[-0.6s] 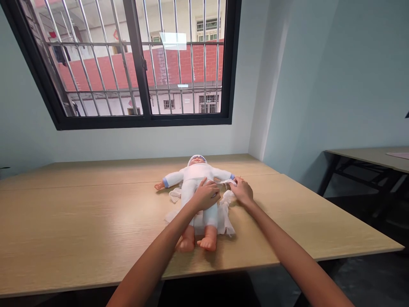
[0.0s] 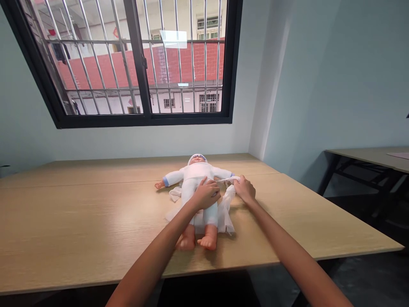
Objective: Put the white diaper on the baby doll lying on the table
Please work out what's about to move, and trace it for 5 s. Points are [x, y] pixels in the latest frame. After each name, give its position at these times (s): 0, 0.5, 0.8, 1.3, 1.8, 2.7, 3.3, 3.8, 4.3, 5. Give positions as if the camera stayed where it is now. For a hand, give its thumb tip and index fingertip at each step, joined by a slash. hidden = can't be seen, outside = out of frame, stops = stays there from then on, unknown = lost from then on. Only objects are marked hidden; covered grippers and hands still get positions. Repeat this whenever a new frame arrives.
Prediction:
white diaper: [221, 213] [221, 214] [221, 214] [221, 215] [221, 215] [220, 217] [221, 219] [221, 219] [221, 219] [200, 214]
left hand: [221, 193]/[219, 201] [220, 193]/[218, 202] [219, 193]/[219, 201] [221, 193]/[219, 202] [219, 194]/[219, 201] [219, 194]/[219, 201] [219, 194]/[219, 200] [220, 194]/[218, 201] [220, 193]/[219, 202] [201, 190]/[203, 188]
right hand: [236, 182]/[236, 183] [231, 176]/[232, 176] [221, 186]/[220, 183] [229, 186]/[229, 187] [223, 184]/[221, 181] [218, 191]/[217, 188] [215, 189]/[214, 184] [224, 184]/[219, 184] [228, 183]/[224, 184] [207, 191]/[204, 190]

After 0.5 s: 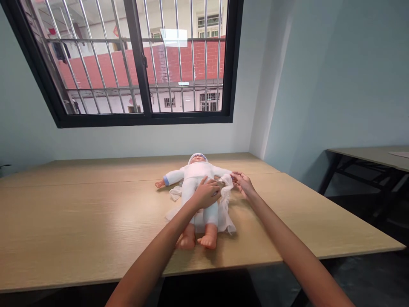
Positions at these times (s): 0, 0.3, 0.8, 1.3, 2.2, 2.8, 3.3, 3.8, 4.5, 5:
white diaper: [221, 213] [221, 214] [221, 215] [222, 214] [221, 217] [222, 218] [222, 218] [221, 218] [200, 213] [200, 211]
left hand: [221, 192]/[219, 201] [220, 192]/[219, 200] [222, 192]/[219, 201] [220, 193]/[220, 200] [220, 193]/[219, 200] [220, 193]/[219, 199] [220, 193]/[218, 200] [221, 193]/[219, 201] [202, 189]/[203, 187] [178, 205]/[191, 203]
right hand: [232, 175]/[233, 175] [221, 185]/[221, 182] [229, 186]/[229, 187] [223, 183]/[221, 180] [218, 190]/[217, 188] [216, 188]/[214, 183] [224, 183]/[219, 183] [228, 183]/[225, 184] [208, 190]/[205, 189] [223, 214]/[214, 214]

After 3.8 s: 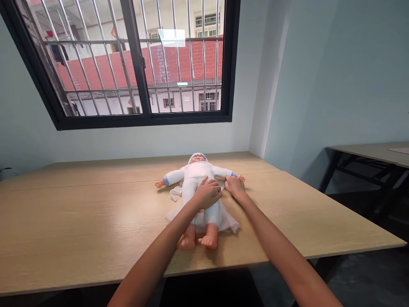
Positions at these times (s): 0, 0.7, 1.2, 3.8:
white diaper: [222, 217] [201, 213] [201, 211] [202, 177]
left hand: [221, 192]/[220, 200] [202, 189]/[203, 187] [178, 205]/[191, 203] [189, 175]/[188, 184]
right hand: [228, 182]/[225, 183] [208, 190]/[205, 189] [223, 213]/[214, 214] [214, 174]/[218, 178]

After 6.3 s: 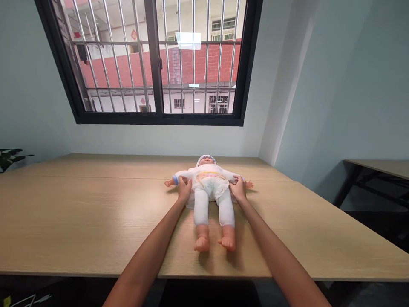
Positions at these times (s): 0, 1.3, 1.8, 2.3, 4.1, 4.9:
right hand: [230, 180]/[230, 177] [225, 174]/[226, 178] [223, 177]/[224, 178] [222, 179]/[221, 177] [234, 180]/[235, 177] [223, 176]/[225, 171]

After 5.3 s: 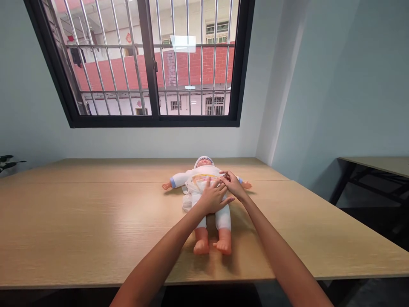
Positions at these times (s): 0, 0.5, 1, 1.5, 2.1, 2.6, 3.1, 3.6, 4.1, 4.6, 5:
left hand: [235, 200]/[230, 191] [234, 198]/[229, 192] [232, 197]/[227, 194] [232, 197]/[228, 191] [232, 198]/[230, 189] [232, 198]/[227, 186] [233, 197]/[227, 186] [217, 184]/[217, 182] [190, 189]/[191, 190] [185, 198]/[183, 194] unknown
right hand: [221, 177]/[220, 174] [223, 170]/[218, 173] stops

